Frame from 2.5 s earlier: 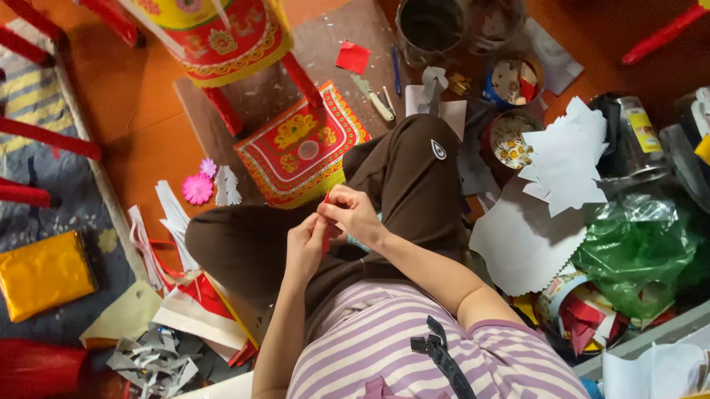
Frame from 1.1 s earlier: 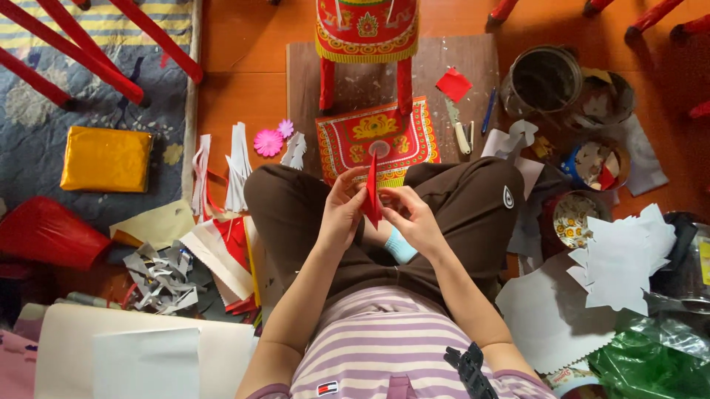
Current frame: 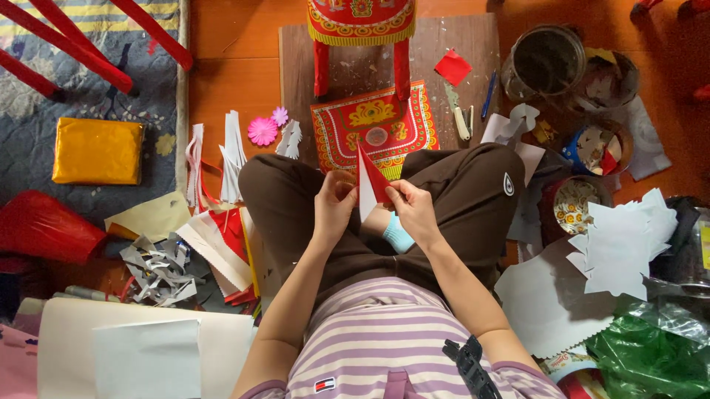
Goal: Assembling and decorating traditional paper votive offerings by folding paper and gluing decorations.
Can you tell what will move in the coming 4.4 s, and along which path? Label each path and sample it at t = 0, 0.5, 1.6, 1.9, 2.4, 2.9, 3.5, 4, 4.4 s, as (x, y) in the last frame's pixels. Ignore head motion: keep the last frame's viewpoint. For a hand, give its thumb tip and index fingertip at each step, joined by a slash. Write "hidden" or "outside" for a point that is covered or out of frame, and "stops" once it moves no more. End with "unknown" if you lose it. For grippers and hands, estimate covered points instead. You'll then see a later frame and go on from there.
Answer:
red folded paper piece: (367, 186) (360, 178) (348, 190) (328, 188) (371, 189) (375, 196) (384, 199) (374, 214) (364, 206)
red folded paper piece: (379, 183) (374, 179) (395, 167) (411, 156) (372, 154) stops
left hand: (362, 186)/(354, 176) (351, 194)/(356, 181) (340, 193)/(341, 185) (323, 192)/(308, 197) (361, 206)/(368, 197) (360, 192)/(357, 181) (378, 212)/(367, 185) (362, 210)/(368, 198) (356, 203)/(355, 188)
right hand: (383, 188)/(379, 188) (381, 184)/(379, 180) (376, 182)/(378, 170) (381, 176)/(411, 139) (367, 199)/(366, 188) (375, 204)/(371, 188) (374, 197)/(375, 193) (384, 197)/(386, 180) (385, 203)/(383, 195)

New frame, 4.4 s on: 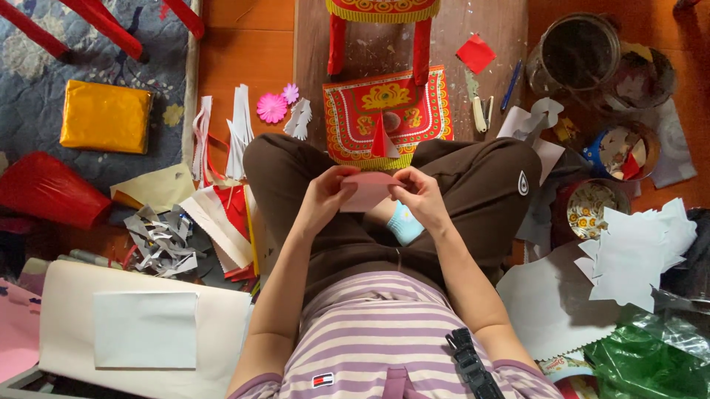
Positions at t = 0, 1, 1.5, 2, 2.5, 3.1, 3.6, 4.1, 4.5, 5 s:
red folded paper piece: (367, 191) (369, 216) (384, 210) (372, 188) (372, 193) (377, 179) (377, 188) (374, 187) (373, 186) (389, 169)
left hand: (359, 187)/(360, 172) (373, 206)/(377, 198) (384, 201)/(386, 195) (372, 184)/(371, 169) (370, 184)/(368, 160) (368, 185)/(368, 181) (364, 181)/(372, 185) (374, 189)/(375, 169) (371, 198)/(373, 165) (380, 201)/(380, 187)
right hand: (389, 189)/(388, 181) (391, 195)/(376, 200) (385, 176)/(385, 175) (396, 183)/(394, 161) (375, 193)/(367, 190) (395, 175)/(394, 170) (396, 181)/(392, 178) (381, 196)/(385, 192) (371, 207)/(370, 202) (384, 188)/(394, 178)

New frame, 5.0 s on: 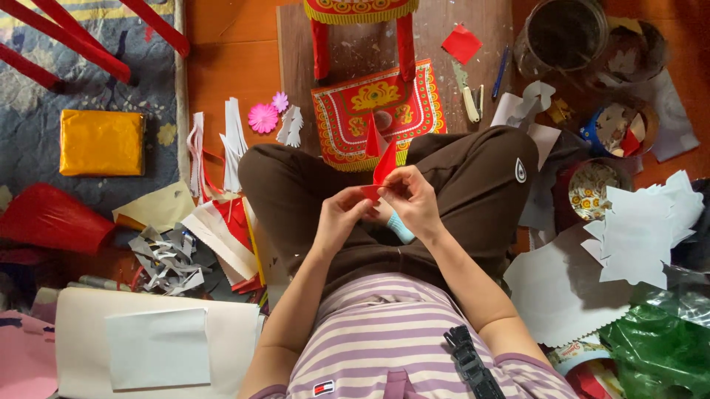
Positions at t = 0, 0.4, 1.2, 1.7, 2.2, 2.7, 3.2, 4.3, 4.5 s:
red folded paper piece: (383, 170) (380, 163) (354, 146) (368, 143) (391, 167) (390, 169) (370, 179) (348, 124) (350, 117)
small cream stapler: (473, 103) (473, 103) (466, 93) (394, 141) (381, 183) (381, 182) (385, 176) (407, 139) (397, 131)
left hand: (377, 202)/(375, 189) (366, 185)/(373, 185) (346, 161)/(352, 159) (355, 163)/(358, 163) (370, 174)/(371, 169) (363, 171)/(367, 170) (364, 172)/(366, 176) (336, 127)/(335, 128) (340, 123)/(336, 122)
right hand: (379, 189)/(388, 179) (375, 187)/(379, 178) (458, 104)/(482, 76) (397, 151)/(395, 133) (370, 177)/(375, 182) (373, 177)/(378, 184) (383, 187)/(383, 164) (401, 146)/(405, 125) (396, 143)/(395, 128)

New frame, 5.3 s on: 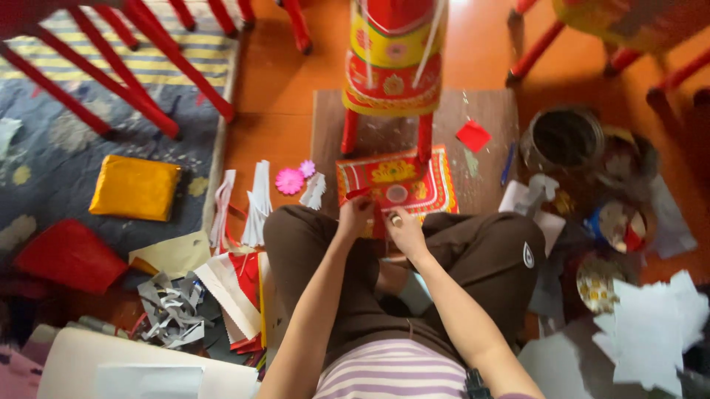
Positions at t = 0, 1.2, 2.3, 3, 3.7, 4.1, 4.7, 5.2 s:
red folded paper piece: (378, 222) (388, 235) (373, 222) (380, 223) (377, 224) (375, 237) (368, 231) (375, 220)
small cream stapler: (396, 219) (410, 212) (401, 236) (404, 238) (398, 245) (402, 245) (387, 240) (391, 233)
left hand: (375, 204)/(373, 201) (383, 231)/(385, 225) (389, 230)/(373, 217) (368, 227)/(368, 229) (359, 224)/(366, 226) (369, 229)/(371, 220) (373, 235)/(376, 212) (363, 230)/(356, 204)
right hand: (386, 221)/(385, 213) (394, 216)/(395, 214) (381, 228)/(381, 221) (393, 215)/(396, 213) (395, 218)/(396, 219) (378, 234)/(380, 228) (368, 252)/(368, 242) (375, 238)/(374, 228)

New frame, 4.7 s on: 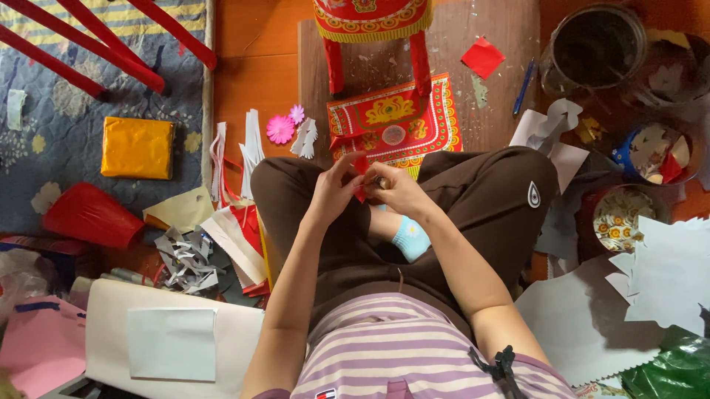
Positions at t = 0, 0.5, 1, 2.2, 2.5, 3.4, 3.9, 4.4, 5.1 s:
red folded paper piece: (361, 175) (366, 162) (364, 171) (377, 168) (386, 159) (370, 133) (377, 136) (372, 135) (382, 161)
small cream stapler: (383, 183) (386, 176) (385, 173) hidden hidden (480, 100) (480, 112) stops
left hand: (365, 178)/(365, 153) (352, 174)/(342, 146) (359, 174)/(363, 174) (356, 177)/(362, 167) (385, 164)/(385, 156) (379, 134)/(375, 133) (372, 145)/(377, 140) (366, 146)/(364, 135) (387, 170)/(388, 169)
right hand: (360, 197)/(360, 187) (367, 182)/(365, 171) (364, 176)/(364, 160) (358, 186)/(361, 181) (378, 180)/(377, 173) (472, 98)/(484, 97) (532, 40)/(554, 40) (525, 68)/(544, 45) (398, 172)/(383, 159)

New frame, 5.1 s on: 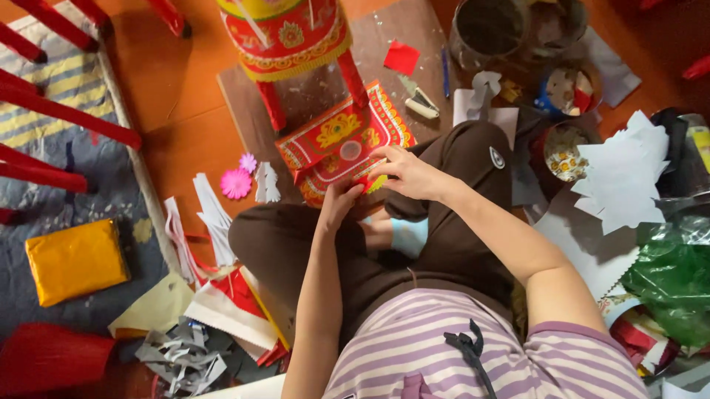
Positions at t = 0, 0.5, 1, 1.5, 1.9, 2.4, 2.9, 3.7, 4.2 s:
red folded paper piece: (362, 180) (364, 192) (377, 191) (369, 180) (371, 182) (366, 180) (397, 184) (386, 201) (385, 197)
small gold paper decoration: hidden hidden hidden hidden (515, 87) (525, 86) (484, 119) (394, 192) hidden
left hand: (366, 187)/(366, 185) (371, 194)/(373, 189) (371, 200)/(370, 198) (369, 187)/(368, 191) (373, 186)/(375, 189) (374, 183)/(373, 184) (400, 201)/(397, 182) (383, 207)/(383, 201) (384, 210)/(384, 202)
right hand: (383, 184)/(366, 177) (378, 190)/(374, 192) (397, 181)/(402, 184) (541, 84)/(536, 84) (515, 90)/(526, 92) (532, 91)/(531, 93) (423, 186)/(431, 179) (393, 191)/(403, 185) (385, 203)/(389, 158)

